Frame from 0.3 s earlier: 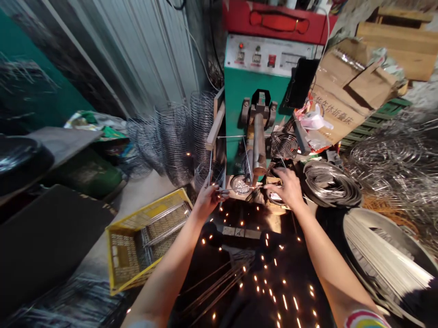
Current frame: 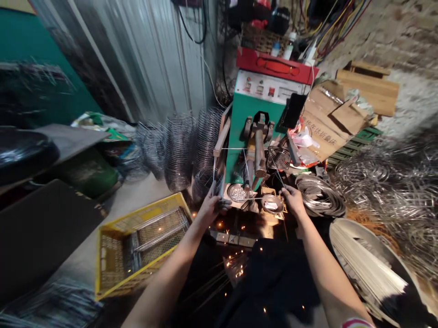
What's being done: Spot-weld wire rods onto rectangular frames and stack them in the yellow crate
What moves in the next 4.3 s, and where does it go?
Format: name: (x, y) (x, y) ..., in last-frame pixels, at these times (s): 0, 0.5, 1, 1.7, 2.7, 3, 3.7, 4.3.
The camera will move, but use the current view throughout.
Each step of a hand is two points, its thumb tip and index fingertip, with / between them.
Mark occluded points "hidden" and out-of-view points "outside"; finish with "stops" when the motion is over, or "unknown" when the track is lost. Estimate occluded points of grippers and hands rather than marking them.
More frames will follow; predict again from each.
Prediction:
rectangular wire frame: (248, 174) (247, 213) (251, 214) (262, 246) (280, 222) (284, 217) (271, 213) (249, 198)
left hand: (223, 198)/(215, 186) (211, 216)/(215, 210) (215, 222)/(214, 217) (217, 192)/(227, 193) unknown
right hand: (283, 187)/(281, 187) (303, 279)/(294, 272) (284, 246)/(276, 243) (316, 286)/(303, 276) outside outside (294, 220)/(290, 222) (254, 201)/(254, 206)

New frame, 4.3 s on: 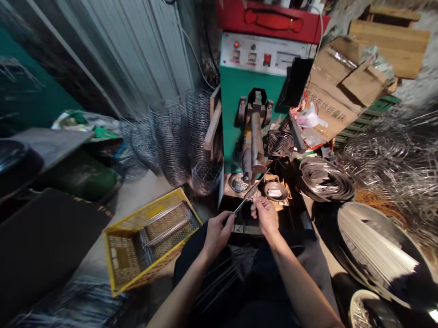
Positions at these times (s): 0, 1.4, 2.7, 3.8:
rectangular wire frame: (248, 195) (244, 192) (232, 203) hidden
left hand: (235, 215)/(237, 219) (235, 207)/(238, 211) (215, 219)/(219, 220) (143, 262)/(144, 267)
right hand: (254, 198)/(254, 203) (253, 189)/(254, 196) (251, 247)/(254, 253) (244, 272)/(246, 274)

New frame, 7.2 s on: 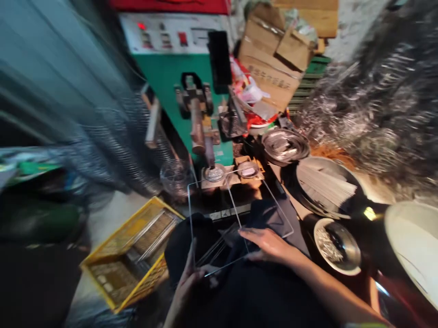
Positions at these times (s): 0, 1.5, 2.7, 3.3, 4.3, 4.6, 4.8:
rectangular wire frame: (236, 216) (230, 220) (222, 218) (218, 214) (191, 148) (187, 148) (186, 147)
straight wire rod: (237, 215) (219, 224) (224, 219) (218, 214) (190, 146) (187, 146) (185, 145)
left hand: (203, 275)/(200, 242) (197, 283)/(190, 250) (187, 293)/(177, 257) (185, 288)/(174, 255) (164, 182)/(162, 166) (164, 183)/(159, 169) (165, 184)/(162, 169)
right hand: (248, 263)/(236, 233) (233, 264)/(222, 238) (241, 267)/(226, 241) (235, 265)/(221, 240) (207, 168)/(207, 158) stops

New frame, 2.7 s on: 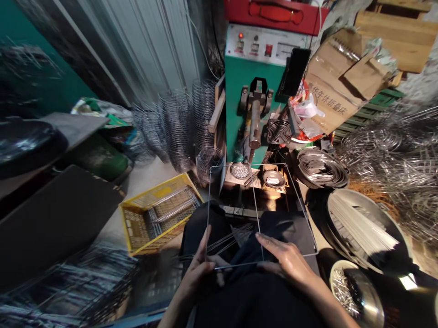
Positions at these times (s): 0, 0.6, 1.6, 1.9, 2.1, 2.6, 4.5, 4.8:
rectangular wire frame: (257, 213) (254, 208) (244, 143) (242, 142) (242, 140) (242, 143) (268, 192) (256, 193)
straight wire rod: (257, 214) (254, 208) (244, 141) (242, 140) (241, 139) (243, 142) hidden hidden
left hand: (216, 263)/(209, 229) (215, 258)/(207, 227) (217, 164)/(215, 150) (217, 164)/(213, 151) (217, 165)/(216, 153) (218, 166)/(217, 154) (254, 192)/(249, 193) (248, 187)/(245, 190)
right hand: (263, 266)/(256, 235) (259, 261)/(253, 232) (252, 164)/(254, 156) (252, 163)/(253, 156) (252, 163)/(254, 155) (257, 161)/(262, 151) unknown

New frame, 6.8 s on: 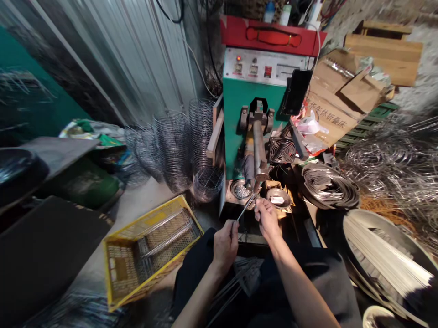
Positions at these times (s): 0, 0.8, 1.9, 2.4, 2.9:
rectangular wire frame: (246, 204) (248, 203) (238, 211) hidden hidden
left hand: (236, 224)/(239, 229) (236, 221)/(237, 229) (229, 226)/(227, 232) (84, 271)/(101, 267) (148, 285)/(147, 289)
right hand: (257, 199)/(258, 208) (257, 198)/(257, 206) (251, 266)/(255, 273) (242, 286)/(246, 291) (249, 283)/(250, 287)

